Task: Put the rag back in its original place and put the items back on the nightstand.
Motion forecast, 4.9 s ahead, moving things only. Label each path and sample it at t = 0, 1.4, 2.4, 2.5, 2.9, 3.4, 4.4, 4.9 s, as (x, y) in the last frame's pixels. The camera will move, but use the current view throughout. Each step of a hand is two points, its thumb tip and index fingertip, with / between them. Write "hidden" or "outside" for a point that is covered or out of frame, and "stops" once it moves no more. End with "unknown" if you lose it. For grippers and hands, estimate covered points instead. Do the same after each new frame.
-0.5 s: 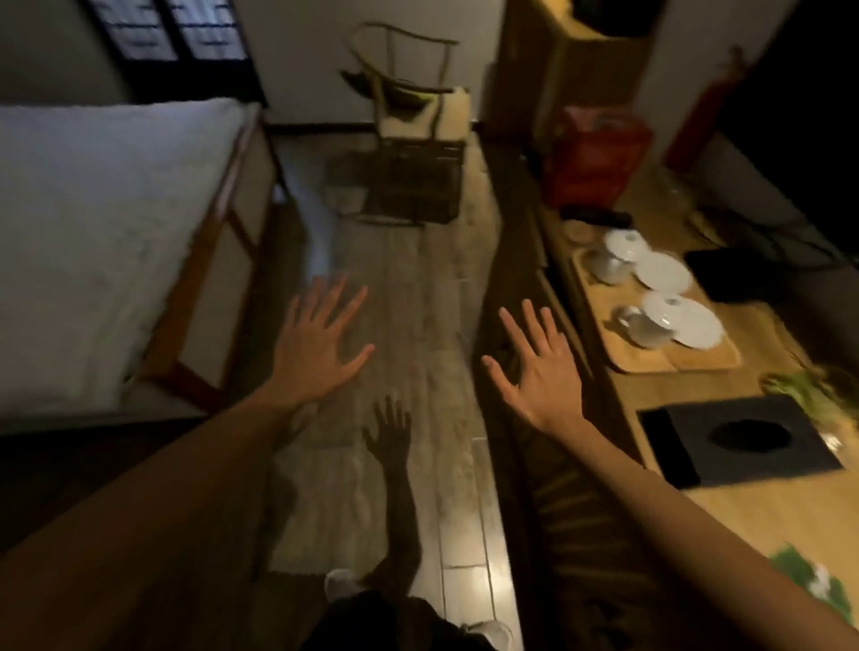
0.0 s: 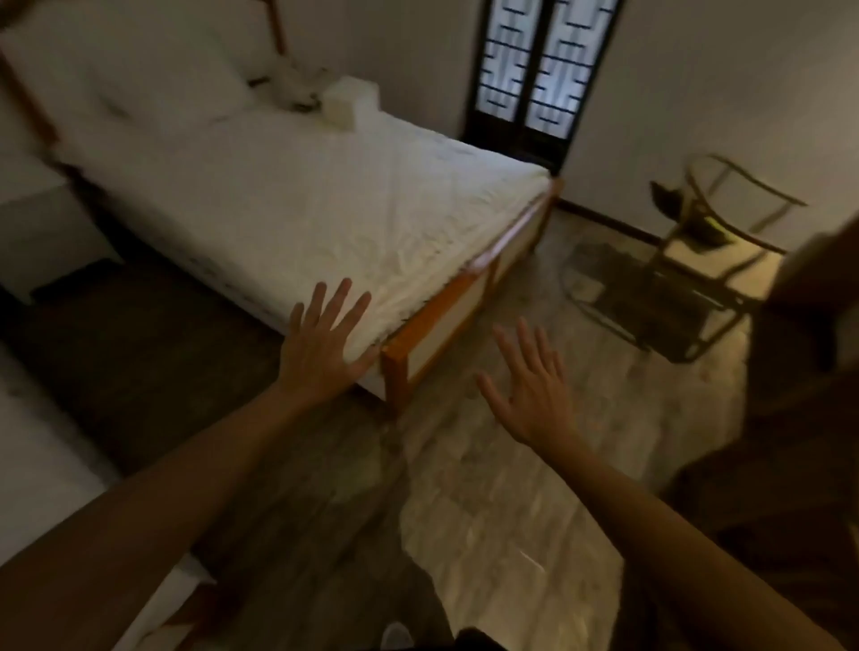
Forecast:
left hand: (378, 348)/(363, 293) outside outside outside outside outside outside outside
right hand: (483, 373)/(501, 328) outside outside outside outside outside outside outside

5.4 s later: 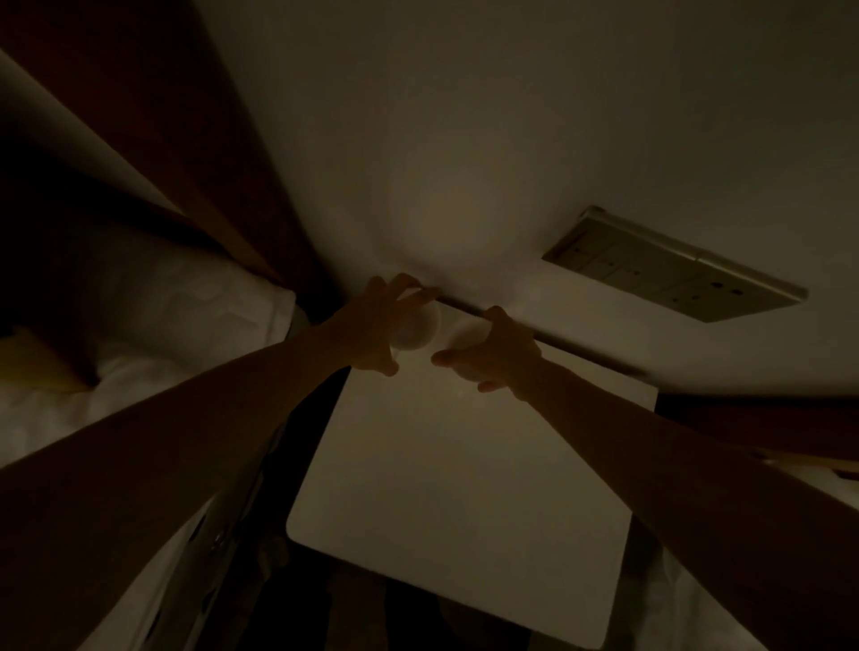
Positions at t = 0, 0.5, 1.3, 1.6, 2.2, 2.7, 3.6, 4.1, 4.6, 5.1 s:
reed diffuser with black sticks and white flower: outside outside outside outside outside outside (13, 568) (351, 467) (568, 402) (557, 390)
small white no-smoking sign: outside outside outside outside outside outside (215, 486) (570, 476) (626, 428) (622, 417)
left hand: (396, 374)/(433, 287) (406, 381)/(441, 289) (95, 542)/outside outside outside outside (42, 591)/(27, 522) unknown
right hand: (431, 357)/(480, 322) (433, 359)/(482, 323) (186, 381)/(230, 340) outside outside outside (228, 485)/(229, 466) (583, 487)/(582, 468) (644, 434)/(643, 419) (635, 423)/(634, 408)

